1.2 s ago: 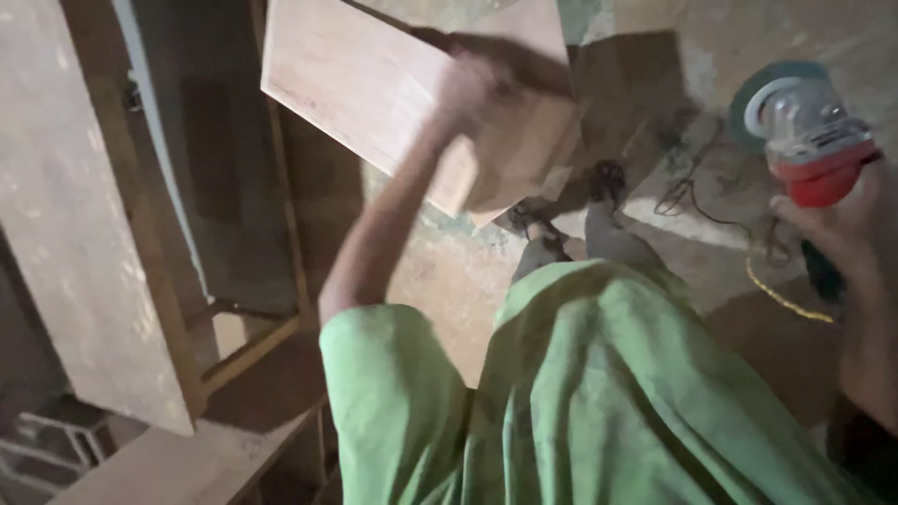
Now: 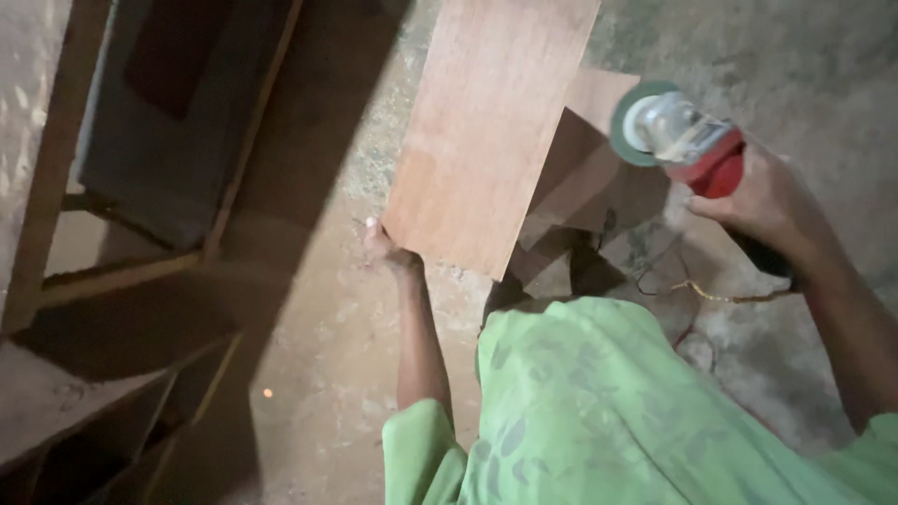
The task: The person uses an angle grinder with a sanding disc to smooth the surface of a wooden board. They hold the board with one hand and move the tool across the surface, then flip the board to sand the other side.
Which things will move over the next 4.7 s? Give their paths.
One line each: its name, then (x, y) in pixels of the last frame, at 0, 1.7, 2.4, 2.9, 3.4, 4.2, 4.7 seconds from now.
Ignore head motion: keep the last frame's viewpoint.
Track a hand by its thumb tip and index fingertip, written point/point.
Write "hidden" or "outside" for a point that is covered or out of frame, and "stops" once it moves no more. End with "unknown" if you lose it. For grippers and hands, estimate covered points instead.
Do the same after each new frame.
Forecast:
red angle grinder with green sanding disc: (697, 151) (568, 253) (551, 247) (591, 171) (657, 97) (652, 68) (635, 153)
plywood drawer box: (484, 133) (491, 166) (494, 180) (497, 190) (507, 154) (507, 149) (498, 137)
right hand: (689, 205)/(721, 146) (600, 282)/(593, 233) (581, 277)/(574, 226) (619, 212)/(620, 154) (673, 151)/(697, 90) (671, 117)/(690, 78) (650, 203)/(662, 147)

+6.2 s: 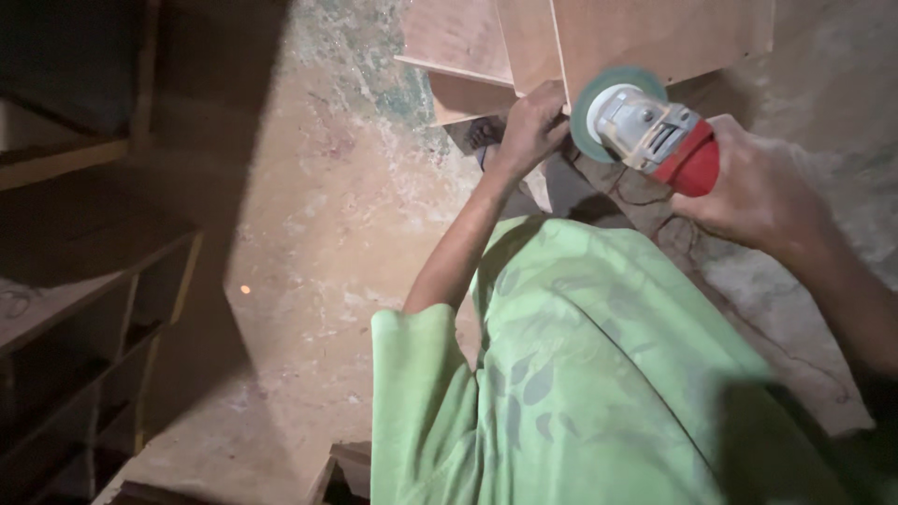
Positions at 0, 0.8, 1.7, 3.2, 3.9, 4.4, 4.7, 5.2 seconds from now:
red angle grinder with green sanding disc: (669, 144) (811, 105) (878, 106) (894, 99) (806, 59) (800, 78) (793, 90) (787, 53)
plywood drawer box: (631, 35) (630, 20) outside (569, 3) outside outside outside outside
left hand: (571, 118)/(577, 92) (552, 122)/(570, 98) outside (520, 164)/(515, 151) (449, 115)/(441, 103) outside unknown
right hand: (679, 195)/(711, 133) (780, 171)/(853, 130) (822, 154)/(886, 115) (847, 155)/(847, 167) (763, 126)/(810, 66) (753, 114)/(794, 96) (743, 128)/(771, 105) (744, 97)/(773, 64)

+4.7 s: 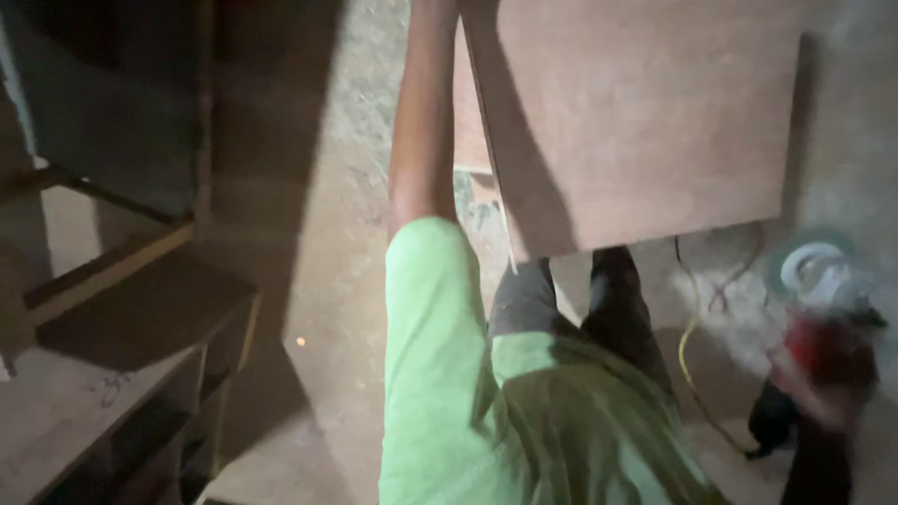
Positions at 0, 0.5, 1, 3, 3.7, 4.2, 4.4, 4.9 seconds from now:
red angle grinder with green sanding disc: (825, 323) (815, 305) (827, 333) (579, 313) (561, 321) (628, 288) (667, 267) (585, 306)
plywood drawer box: (556, 129) (492, 132) (547, 180) hidden hidden (518, 271) (511, 268) (523, 255)
right hand: (772, 355)/(802, 325) (770, 344)/(801, 308) (771, 364)/(814, 333) (592, 343)/(603, 311) (580, 348)/(588, 318) (636, 320)/(658, 292) (672, 308)/(698, 276) (608, 336)/(617, 304)

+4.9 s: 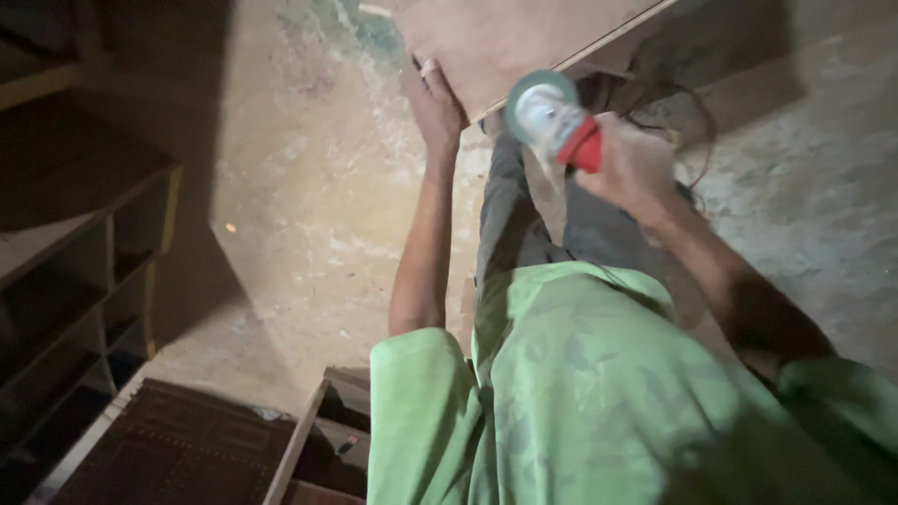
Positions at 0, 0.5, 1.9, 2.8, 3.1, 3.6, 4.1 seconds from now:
red angle grinder with green sanding disc: (565, 132) (648, 89) (831, 32) (787, 47) (742, 58) (791, 52) (804, 41)
plywood drawer box: (512, 35) outside outside (535, 7) (535, 7) outside outside
left hand: (430, 65)/(411, 46) (428, 66)/(411, 46) (433, 68)/(415, 50) (573, 107)/(549, 61) (526, 131)/(509, 89) (471, 98)/(456, 96) (488, 102)/(480, 94)
right hand: (584, 167)/(601, 129) (650, 131)/(681, 91) (808, 83)/(868, 42) (766, 103)/(818, 62) (729, 113)/(773, 78) (751, 109)/(807, 64) (752, 90)/(807, 57)

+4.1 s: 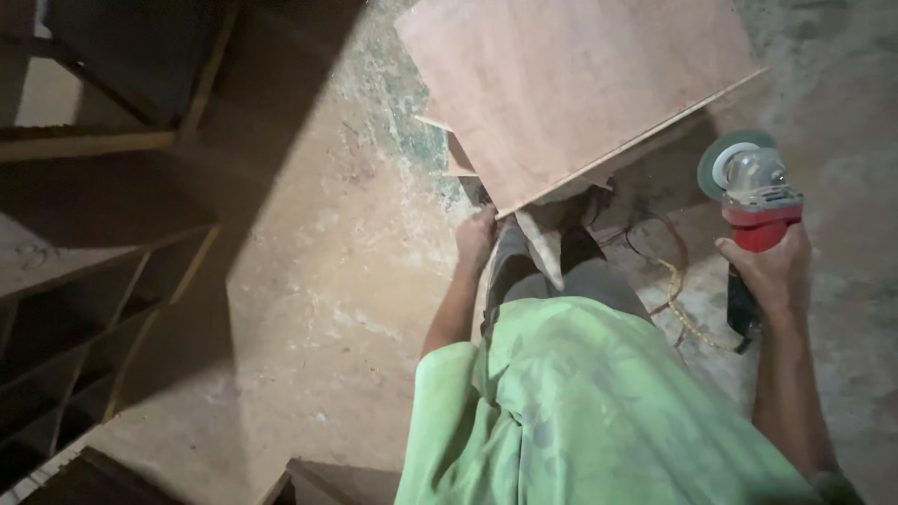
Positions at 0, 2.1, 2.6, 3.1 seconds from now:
red angle grinder with green sanding disc: (759, 208) (790, 260) (825, 248) (800, 304)
plywood drawer box: (575, 84) hidden hidden outside
right hand: (721, 239)/(764, 220) (794, 235)/(797, 239) (787, 248)/(827, 222) (774, 298)/(795, 288)

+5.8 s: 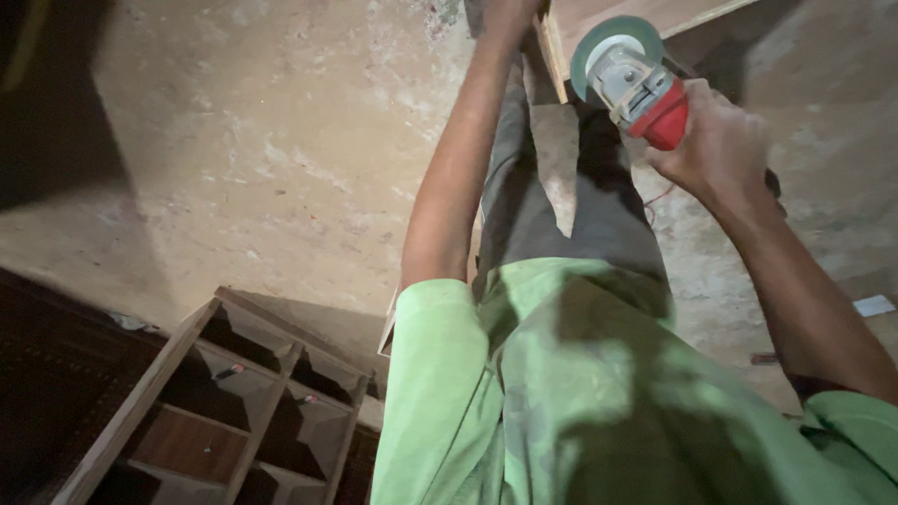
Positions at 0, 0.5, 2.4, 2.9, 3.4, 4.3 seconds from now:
red angle grinder with green sanding disc: (645, 98) (727, 101) (689, 123) (650, 99) (726, 94) outside
plywood drawer box: hidden (631, 10) hidden hidden outside outside
right hand: (650, 144)/(684, 97) (713, 147)/(765, 109) (675, 158)/(725, 112) (641, 124)/(681, 82) (714, 130)/(767, 82) outside

